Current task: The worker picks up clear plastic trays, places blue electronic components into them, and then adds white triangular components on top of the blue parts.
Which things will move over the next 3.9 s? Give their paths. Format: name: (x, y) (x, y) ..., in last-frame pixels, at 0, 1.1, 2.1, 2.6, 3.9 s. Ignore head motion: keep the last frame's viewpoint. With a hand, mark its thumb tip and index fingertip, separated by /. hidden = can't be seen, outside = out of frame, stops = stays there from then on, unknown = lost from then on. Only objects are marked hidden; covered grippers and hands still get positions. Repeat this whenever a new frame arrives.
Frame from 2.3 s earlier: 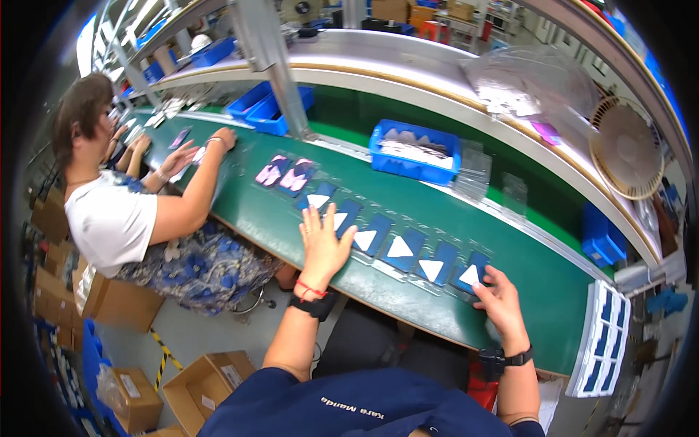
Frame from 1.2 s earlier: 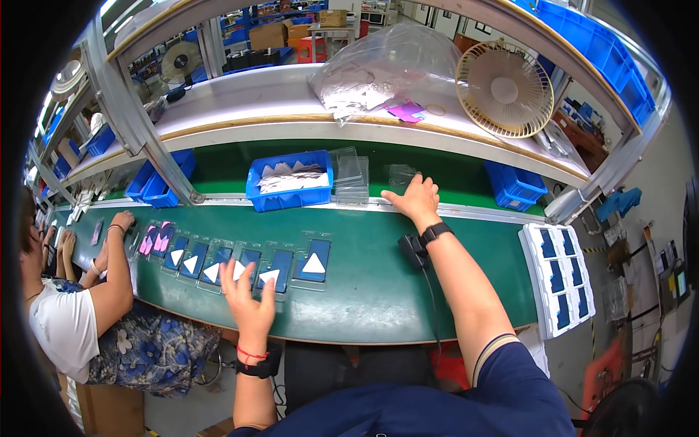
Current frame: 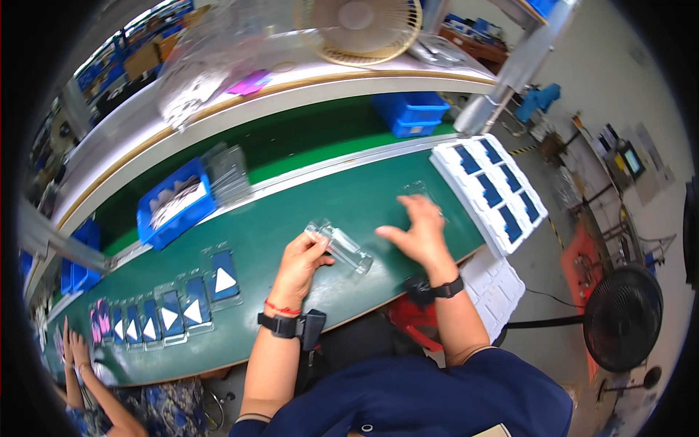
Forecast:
clear plastic tray: (341, 247) (389, 191) hidden hidden (385, 214)
left hand: (327, 239)/(328, 241) (327, 235)/(319, 228) (340, 243)/(337, 236) (318, 230)/(321, 228) (259, 252)/(262, 256)
right hand: (383, 234)/(403, 200) (418, 206)/(414, 196) (256, 187)/(257, 159) (302, 158)/(319, 143) (301, 269)/(308, 252)

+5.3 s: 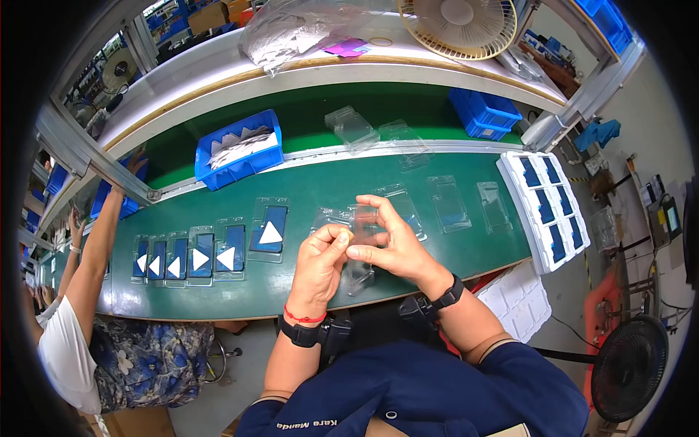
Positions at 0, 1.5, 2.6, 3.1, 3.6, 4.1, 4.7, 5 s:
clear plastic tray: (449, 203) (449, 203) (449, 203) (449, 203) (468, 203) (460, 212) (456, 217) (456, 217)
clear plastic tray: (402, 213) (402, 213) (402, 213) (402, 213) (402, 213) (431, 215) (423, 217) (423, 217)
clear plastic tray: hidden hidden (351, 235) (369, 231) (369, 231) (361, 241) (352, 239) (352, 239)
clear plastic tray: (331, 227) (331, 227) (331, 227) (331, 227) (331, 227) (321, 227) (306, 232) (306, 232)
clear plastic tray: (363, 246) (323, 236) (300, 167) stops
left hand: (343, 235)/(346, 238) (333, 253)/(303, 218) (317, 180)/(290, 163) (341, 271)/(313, 241) (379, 280)/(356, 239) (379, 280)/(350, 239) (371, 279)/(349, 243) (368, 279)/(344, 243)
right hand: (351, 249)/(364, 200) (341, 255)/(348, 236) (372, 228)/(368, 233) (392, 224)/(401, 206) (460, 237)/(474, 209) (453, 246)/(469, 216) (567, 231)/(575, 228) (570, 228)/(581, 224)

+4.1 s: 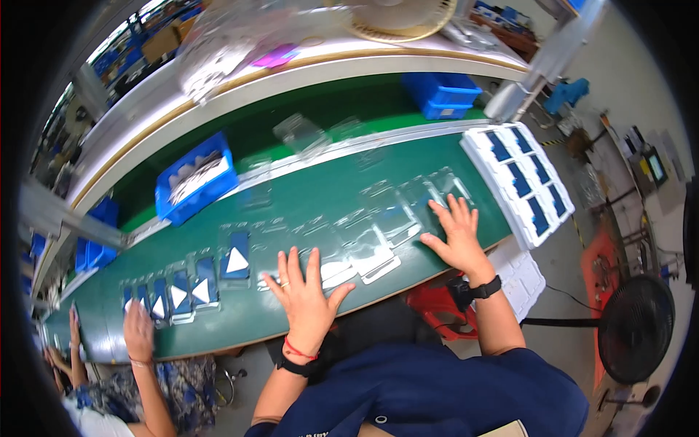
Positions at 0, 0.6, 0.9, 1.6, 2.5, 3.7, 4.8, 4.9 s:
clear plastic tray: (391, 213) (377, 219) stops
blue L-shaped component: hidden (526, 219) (526, 219) (540, 201) hidden hidden hidden hidden
blue L-shaped component: hidden (535, 168) (535, 168) (535, 168) (511, 163) hidden hidden hidden
blue L-shaped component: hidden (518, 141) (518, 141) (518, 141) (518, 141) (509, 127) hidden hidden
blue L-shaped component: hidden (490, 148) (490, 148) (490, 148) (490, 148) (490, 148) (467, 186) (429, 223)
left hand: (351, 288)/(314, 253) (344, 288)/(314, 257) (341, 289)/(308, 258) (331, 287)/(310, 264) (324, 287)/(314, 278) (320, 287)/(316, 283) (341, 291)/(332, 278) (373, 300)/(349, 258)
right hand: (423, 238)/(435, 203) (545, 197)/(552, 192) (547, 194)/(559, 187) (532, 186)/(542, 182) (502, 174)/(517, 168) (507, 137)/(514, 130) (461, 169)/(466, 147) (419, 208)/(423, 179)

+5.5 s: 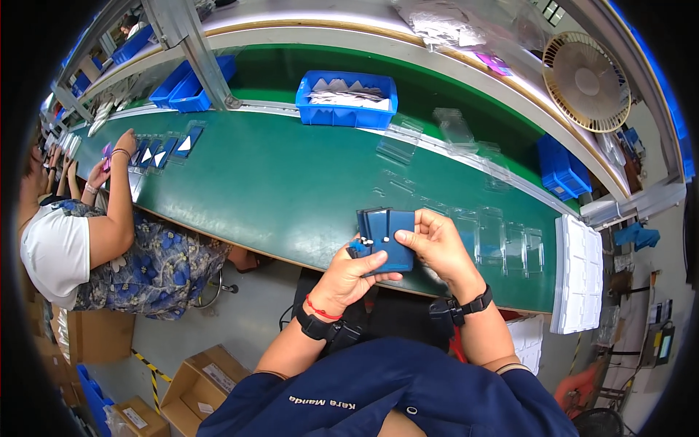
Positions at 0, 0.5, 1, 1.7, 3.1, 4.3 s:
blue L-shaped component: (394, 240) (385, 209) stops
blue L-shaped component: hidden hidden (440, 227) hidden (345, 222) (345, 222)
blue L-shaped component: hidden hidden hidden (438, 248) (475, 234) (475, 234)
blue L-shaped component: hidden hidden hidden hidden (438, 255) (464, 257)
blue L-shaped component: (369, 235) (341, 230) (377, 237) (399, 245) (445, 249) (532, 258)
left hand: (382, 256)/(389, 236) (353, 254)/(357, 227) (382, 255)/(386, 229) (413, 271)/(414, 241) (452, 271)/(443, 227) (447, 285)/(457, 252)
right hand: (400, 232)/(401, 221) (395, 207)/(413, 190) (447, 229)/(452, 232) (443, 247)/(443, 251) (463, 261)/(467, 259) (535, 260)/(542, 253)

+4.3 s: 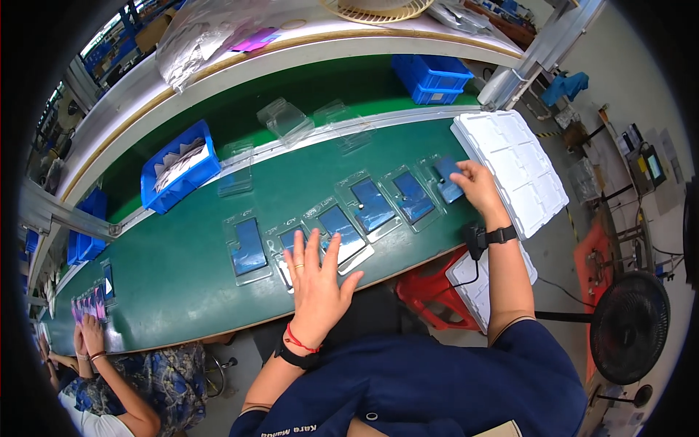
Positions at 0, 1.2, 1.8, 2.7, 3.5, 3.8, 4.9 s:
clear plastic tray: (444, 180) hidden (418, 200) (378, 200) stops
blue L-shaped component: (412, 197) (412, 197) (412, 197) (412, 197) (351, 220) (339, 219) (339, 219)
blue L-shaped component: (448, 180) hidden (418, 200) (378, 200) stops
white triangle: hidden hidden hidden hidden hidden (193, 254) (198, 274)
white triangle: hidden hidden hidden hidden (166, 181) (204, 257) (209, 280)
left hand: (356, 273)/(341, 239) (389, 251)/(379, 220) (351, 279)/(316, 223) (190, 163)/(193, 157) (159, 185)/(161, 181) (196, 262)/(194, 254) (198, 286)/(200, 280)

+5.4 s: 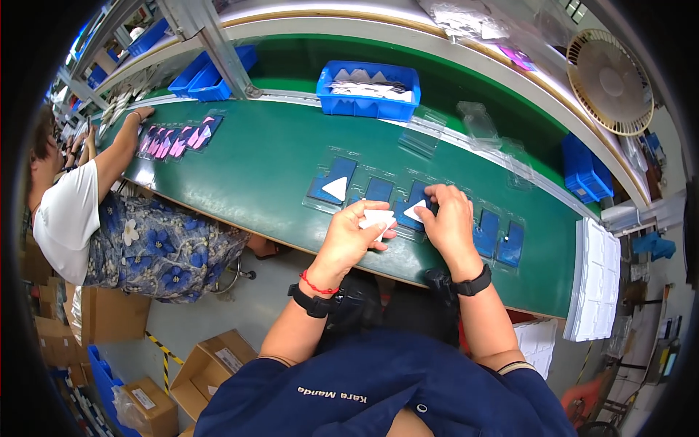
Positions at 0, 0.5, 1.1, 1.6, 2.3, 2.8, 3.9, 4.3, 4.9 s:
clear plastic tray: (510, 244) (510, 244) (510, 244) (510, 244) (439, 213) (372, 183) stops
clear plastic tray: (486, 234) (486, 234) (486, 234) (486, 234) (403, 201) (333, 175) stops
clear plastic tray: (453, 213) (453, 213) (453, 213) (453, 213) (366, 185) (300, 164) stops
clear plastic tray: (415, 205) (415, 205) (415, 205) (415, 205) (333, 175) hidden (276, 162) stops
clear plastic tray: (375, 197) (375, 197) (375, 197) (375, 197) (287, 175) (235, 169) (282, 159) stops
clear plastic tray: (332, 180) (332, 180) (332, 180) (332, 180) (260, 162) (223, 152) hidden hidden (250, 148)
blue L-shaped component: (333, 180) (333, 180) (333, 180) (333, 180) (261, 162) (222, 152) hidden hidden (250, 148)
blue L-shaped component: (377, 193) (377, 193) (377, 193) (377, 193) (288, 173) (235, 169) (282, 159) stops
blue L-shaped component: (415, 205) (415, 205) (415, 205) (415, 205) (334, 176) hidden (276, 162) stops
blue L-shaped component: (454, 214) (454, 214) (454, 214) (454, 214) (368, 185) (300, 164) stops
blue L-shaped component: (486, 234) (486, 234) (486, 234) (486, 234) (403, 201) (333, 175) stops
blue L-shaped component: (510, 244) (510, 244) (510, 244) (510, 244) (439, 213) (372, 183) stops
white triangle: (336, 188) (336, 188) (336, 188) (336, 188) (261, 167) (220, 158) hidden hidden (247, 156)
white triangle: (362, 207) (362, 211) (362, 211) (362, 211) (281, 190) (229, 178) hidden hidden (256, 174)
white triangle: (416, 211) (421, 209) (421, 209) (421, 209) (330, 183) hidden (266, 169) stops
white triangle: hidden (454, 225) (456, 225) (456, 225) (367, 194) (293, 173) stops
white triangle: hidden hidden (482, 232) (480, 240) (400, 210) (326, 181) stops
white triangle: (377, 220) (409, 225) (435, 243) (505, 247) (437, 221) (369, 188) stops
white six-pocket tray: (596, 280) (596, 280) (596, 280) (596, 280) (596, 280) (596, 280) (603, 361) (522, 363) (535, 359)
left hand: (386, 222)/(389, 208) (414, 231)/(419, 212) (436, 249)/(437, 205) (441, 249)/(446, 218) (311, 205)/(295, 168) (281, 182)/(273, 150) (484, 213)/(485, 212) (482, 210)/(483, 209) (484, 217)/(486, 216)
right hand: (424, 199)/(430, 195) (457, 217)/(461, 213) (483, 239)/(488, 232) (507, 247)/(506, 245) (443, 220)/(452, 204) (469, 224)/(484, 198) (584, 345)/(589, 352) (517, 334)/(519, 340) (496, 324)/(499, 326)

